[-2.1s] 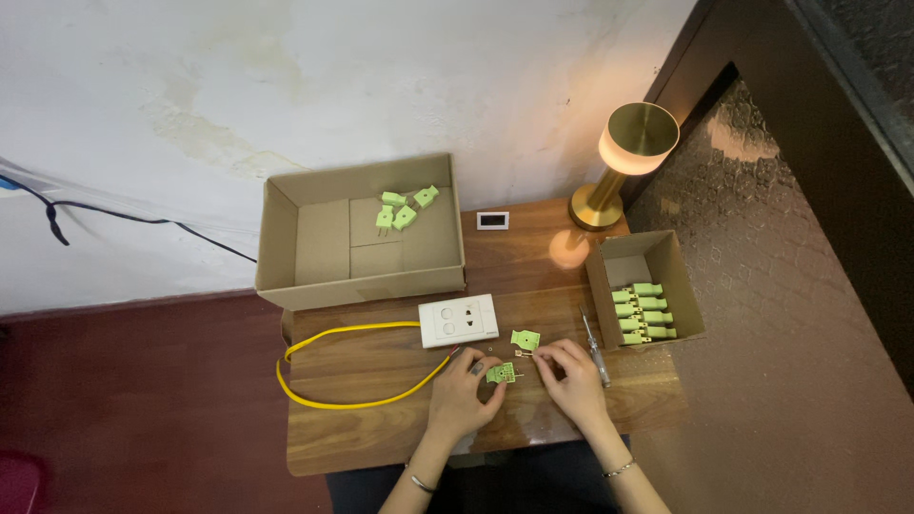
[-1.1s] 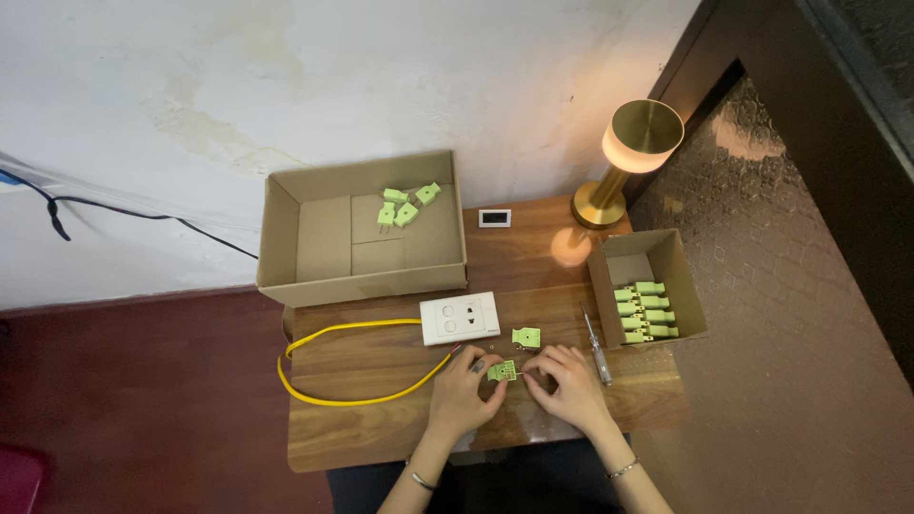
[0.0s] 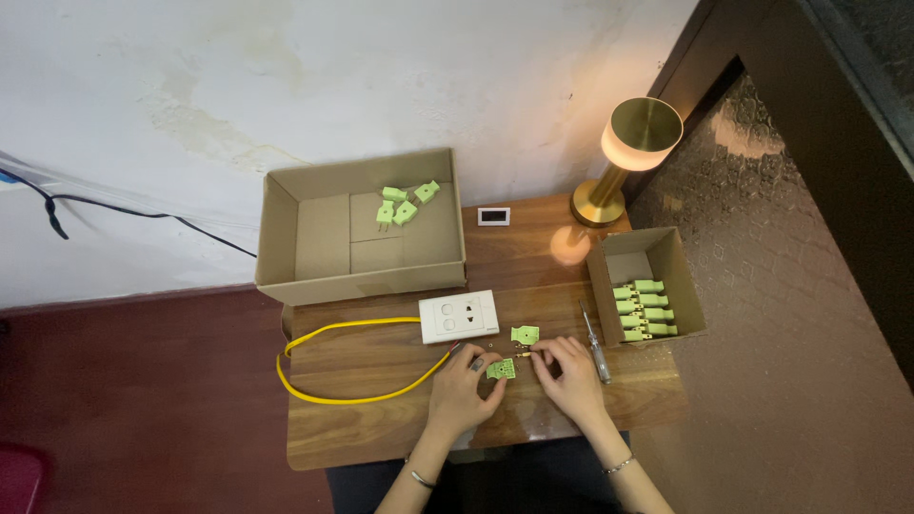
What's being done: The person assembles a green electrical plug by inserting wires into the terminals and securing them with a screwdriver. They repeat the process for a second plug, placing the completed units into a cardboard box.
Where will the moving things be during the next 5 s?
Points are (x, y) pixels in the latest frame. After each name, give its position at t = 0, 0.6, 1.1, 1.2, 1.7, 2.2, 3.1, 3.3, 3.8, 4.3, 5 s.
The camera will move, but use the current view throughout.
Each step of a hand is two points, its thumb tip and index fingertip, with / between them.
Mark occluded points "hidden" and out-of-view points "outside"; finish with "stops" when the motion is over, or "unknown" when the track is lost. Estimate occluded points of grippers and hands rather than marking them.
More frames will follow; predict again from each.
left hand: (503, 378)/(499, 360) (503, 379)/(500, 360) (465, 373)/(469, 363) (450, 369)/(448, 358) (430, 377)/(436, 372) (471, 392)/(480, 389) (461, 380)/(477, 376) (465, 378)/(479, 373) (467, 374)/(476, 371) (476, 382)/(492, 371) (470, 382)/(496, 368)
right hand: (536, 357)/(531, 352) (545, 349)/(539, 345) (512, 377)/(513, 354) stops

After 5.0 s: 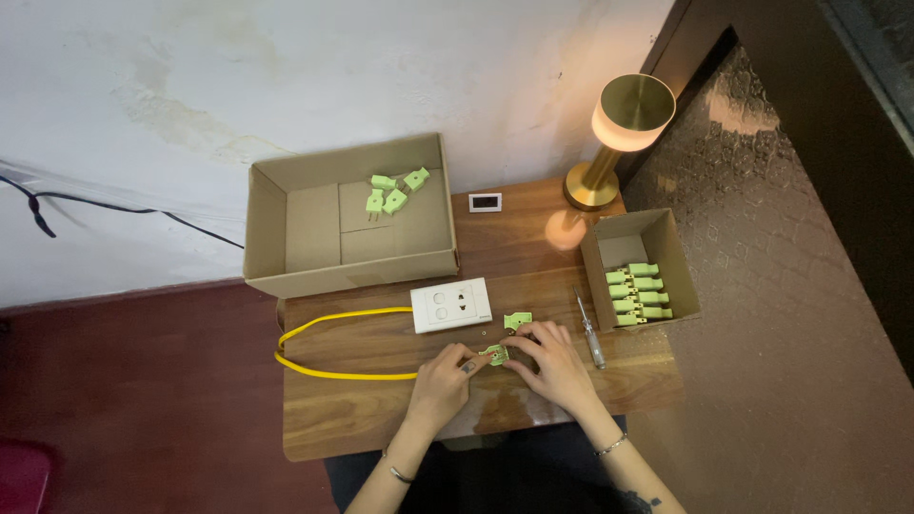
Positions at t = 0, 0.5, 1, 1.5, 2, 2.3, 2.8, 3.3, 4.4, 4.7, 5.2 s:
right hand: (504, 364)/(502, 343) (504, 363)/(504, 343) (505, 363)/(504, 343) (504, 362)/(505, 343) (519, 345)/(518, 344) (517, 347)/(516, 345) (518, 349)/(517, 344) (522, 344)/(522, 345) (510, 355)/(512, 357) (509, 359)/(505, 355) (516, 356)/(505, 358)

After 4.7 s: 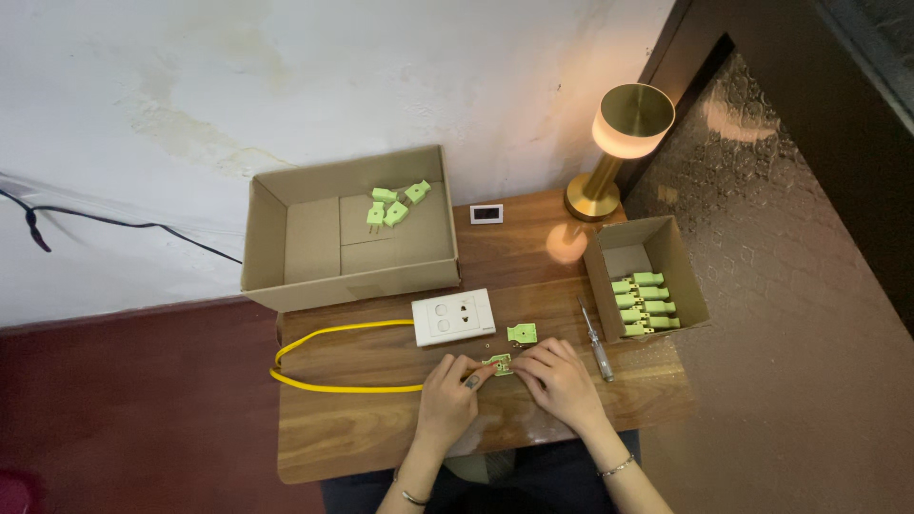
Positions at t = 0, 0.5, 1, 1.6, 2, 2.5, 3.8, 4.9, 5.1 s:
metal plug prong: (517, 344) (517, 344) (517, 344) (517, 344) (517, 344) (520, 345) (510, 362) stops
right hand: (515, 371)/(510, 367) (522, 367)/(510, 370) (514, 371)/(510, 369) (510, 374)/(512, 368) (511, 372)/(513, 366) (527, 350)/(531, 347) (537, 365)/(510, 361) (509, 371)/(511, 361) (509, 371)/(511, 361)

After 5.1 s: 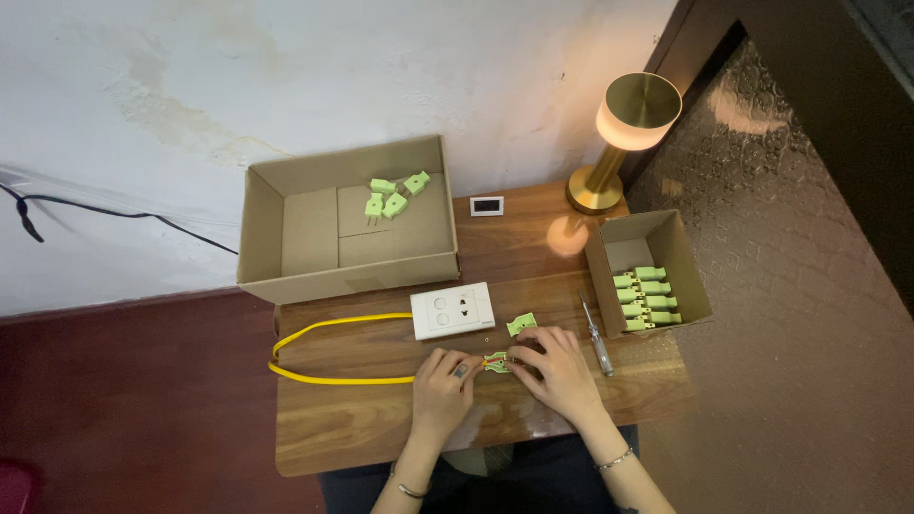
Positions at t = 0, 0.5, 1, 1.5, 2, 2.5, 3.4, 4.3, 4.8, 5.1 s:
right hand: (508, 365)/(511, 356) (508, 365)/(511, 357) (509, 364)/(512, 357) (509, 365)/(509, 356) (508, 365)/(508, 354) (520, 354)/(515, 342) (512, 363)/(510, 356) (510, 366)/(510, 354) (516, 358)/(513, 345) (547, 343)/(527, 321)

